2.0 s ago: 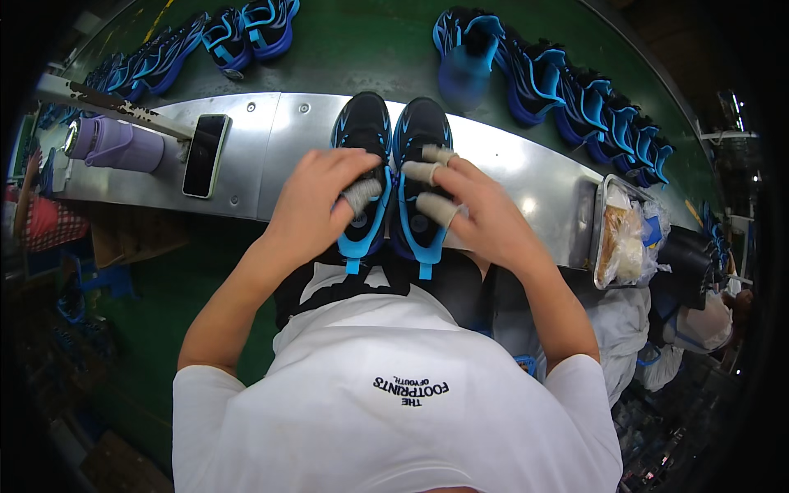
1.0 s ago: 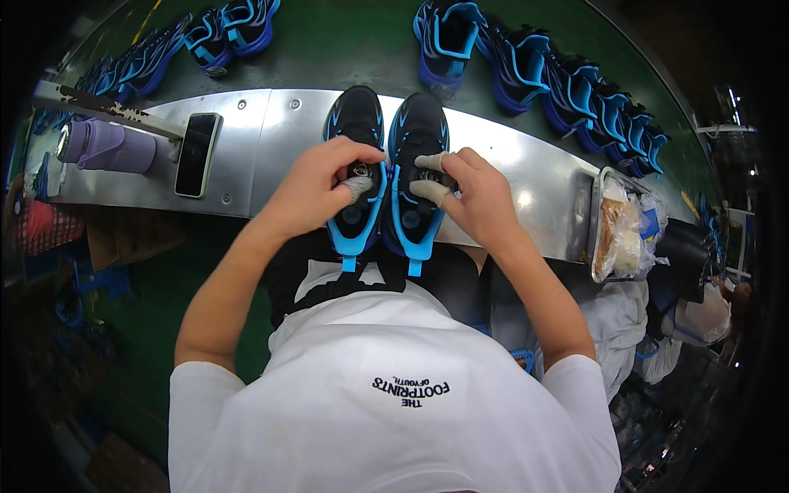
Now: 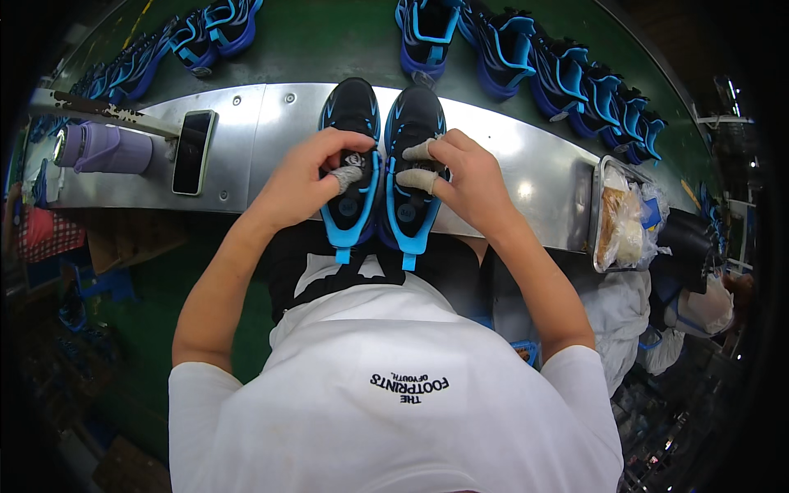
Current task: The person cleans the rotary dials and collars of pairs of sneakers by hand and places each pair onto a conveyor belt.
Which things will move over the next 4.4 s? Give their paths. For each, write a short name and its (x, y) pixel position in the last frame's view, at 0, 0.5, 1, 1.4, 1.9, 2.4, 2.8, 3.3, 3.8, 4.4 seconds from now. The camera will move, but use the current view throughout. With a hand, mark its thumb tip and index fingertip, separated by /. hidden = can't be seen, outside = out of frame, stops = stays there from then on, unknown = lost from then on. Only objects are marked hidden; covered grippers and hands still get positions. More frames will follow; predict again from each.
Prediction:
left hand: (345, 181)/(365, 148) (358, 185)/(362, 144) (337, 184)/(359, 150) (340, 186)/(359, 154) (344, 172)/(359, 143) (358, 187)/(367, 151) (352, 183)/(355, 154) (337, 195)/(358, 190) (337, 198)/(359, 195) (327, 199)/(351, 193)
right hand: (414, 186)/(409, 156) (409, 195)/(405, 165) (416, 192)/(412, 159) (412, 190)/(404, 162) (414, 184)/(418, 157) (421, 167)/(415, 147) (385, 157)/(373, 137) (345, 181)/(338, 153) (332, 183)/(327, 159) (335, 170)/(328, 153)

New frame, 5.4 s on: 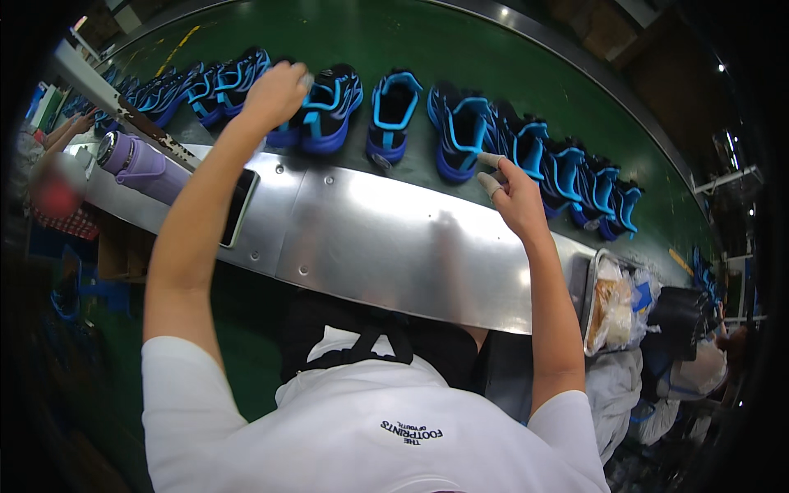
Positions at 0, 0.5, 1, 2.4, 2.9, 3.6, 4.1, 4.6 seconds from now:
black and blue sneaker: (394, 116) (406, 165) (392, 243) (406, 246) (411, 254) (418, 255) (411, 255) (406, 257)
black and blue sneaker: (462, 133) (462, 189) (448, 253) (455, 259) (465, 265) (471, 264) (470, 269) (465, 269)
left hand: (307, 78)/(300, 77) (419, 185)/(409, 177) (385, 246)/(383, 205) (423, 274)/(431, 259) (415, 272)/(434, 255) (413, 276)/(439, 247) (412, 273)/(430, 246) (407, 275)/(425, 259)
right hand: (480, 181)/(483, 159) (467, 221)/(473, 215) (479, 269)/(490, 224) (469, 285)/(459, 259) (474, 287)/(469, 264) (477, 287)/(468, 266) (470, 284)/(469, 264) (466, 282)/(468, 259)

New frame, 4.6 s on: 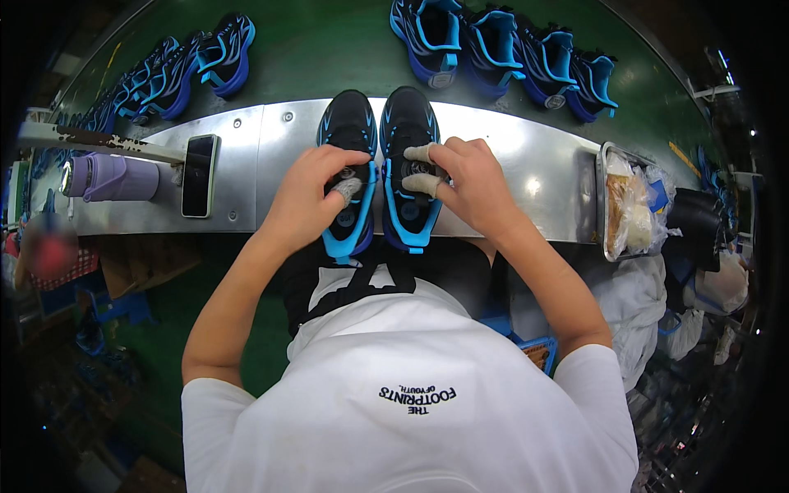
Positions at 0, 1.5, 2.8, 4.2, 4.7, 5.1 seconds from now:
left hand: (347, 191)/(364, 168) (411, 207)/(424, 205) (402, 195)/(398, 175) (338, 187)/(330, 155) (344, 194)/(359, 158) (348, 190)/(357, 148)
right hand: (420, 185)/(416, 157) (420, 198)/(408, 171) (403, 209)/(402, 154) (417, 171)/(404, 156) (381, 133)/(372, 122) (388, 138)/(376, 127)

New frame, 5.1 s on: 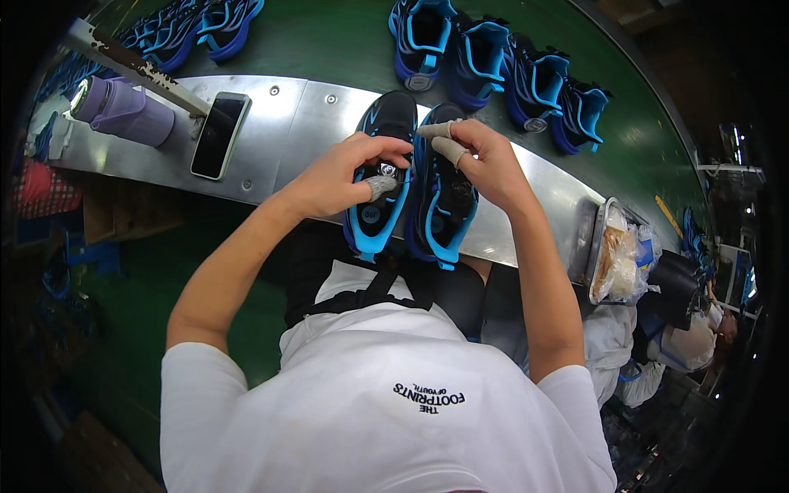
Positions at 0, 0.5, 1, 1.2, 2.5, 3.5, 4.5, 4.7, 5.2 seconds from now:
black and blue sneaker: (382, 171) (386, 171) (310, 164) (276, 68) outside stops
black and blue sneaker: (444, 187) (444, 187) (379, 162) (341, 70) (317, 6) stops
black and blue sneaker: (422, 41) (422, 41) (422, 41) (422, 41) (392, 176) (401, 193) (418, 163) stops
black and blue sneaker: (478, 63) (478, 63) (478, 63) (478, 63) (460, 182) (468, 187) (480, 186) (487, 197) (483, 192)
left hand: (384, 185)/(403, 146) (385, 265)/(413, 237) (342, 126)/(359, 127) (323, 56)/(318, 61) (409, 188)/(425, 174) (397, 222)/(422, 213) (423, 187)/(444, 166) (435, 195)/(444, 164) (430, 186)/(443, 172)
right hand: (435, 145)/(425, 131) (384, 175)/(385, 155) (514, 138)/(504, 127) (517, 120)/(508, 112) (476, 194)/(469, 153) (484, 211)/(459, 183) (474, 203)/(464, 179) (474, 209)/(470, 174) (470, 210)/(466, 186)

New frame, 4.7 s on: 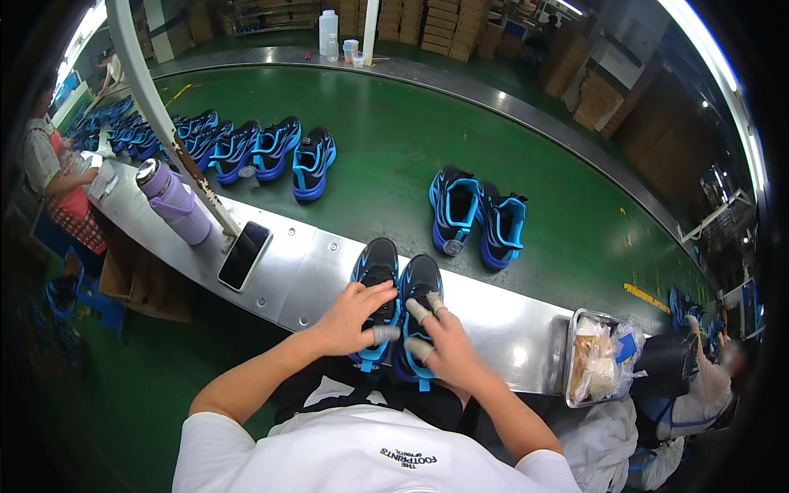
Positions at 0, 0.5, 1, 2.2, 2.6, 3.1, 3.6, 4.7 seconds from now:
black and blue sneaker: (374, 302) (377, 301) (385, 311) (390, 302) (390, 302) (390, 302) (389, 304) (385, 306)
left hand: (388, 322)/(395, 297) (387, 316)/(397, 305) (395, 323)/(405, 308) (413, 349)/(421, 345) (426, 347)/(436, 347) (428, 350)/(438, 349) (399, 317)/(401, 301) (388, 316)/(396, 286)
right hand: (419, 332)/(414, 303) (419, 334)/(414, 315) (426, 342)/(428, 321) (432, 341)/(429, 315) (433, 336)/(429, 313) (435, 333)/(431, 309) (457, 314)/(456, 293) (444, 309)/(437, 299)

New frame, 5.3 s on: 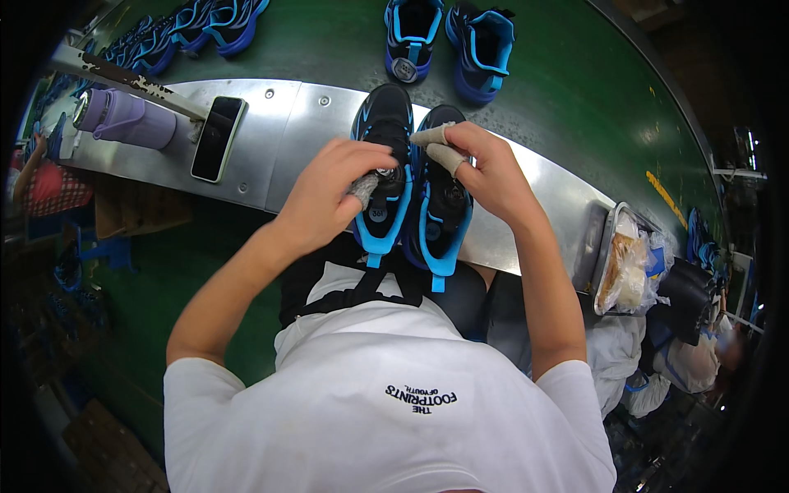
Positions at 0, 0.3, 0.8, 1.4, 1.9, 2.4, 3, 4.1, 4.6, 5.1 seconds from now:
black and blue sneaker: (383, 170) (383, 170) (387, 169) (390, 168) (389, 169) (386, 169) (386, 173) (496, 67) stops
black and blue sneaker: (441, 189) (441, 189) (441, 189) (441, 189) (441, 189) (441, 189) (447, 187) (543, 105) stops
black and blue sneaker: (412, 38) (412, 38) (412, 38) (412, 38) (412, 38) (412, 38) (412, 38) (364, 38) (383, 176) (387, 180)
black and blue sneaker: (481, 53) (481, 53) (481, 53) (481, 53) (481, 53) (481, 53) (481, 53) (429, 39) (450, 186) (447, 189)
left hand: (361, 186)/(385, 168) (369, 196)/(384, 203) (385, 197)/(396, 199) (382, 198)/(397, 195) (378, 198)/(397, 193) (378, 198)/(396, 193) (436, 252)/(436, 235) (374, 66)/(362, 60) (364, 247)/(360, 215) (378, 185)/(402, 150)
right hand: (434, 153)/(423, 140) (395, 129)/(380, 119) (401, 176)/(375, 157) (392, 187)/(371, 162) (384, 189)/(372, 161) (381, 186)/(374, 158) (480, 173)/(470, 158) (412, 78)/(406, 54) (443, 262)/(443, 221) (464, 191)/(469, 158)

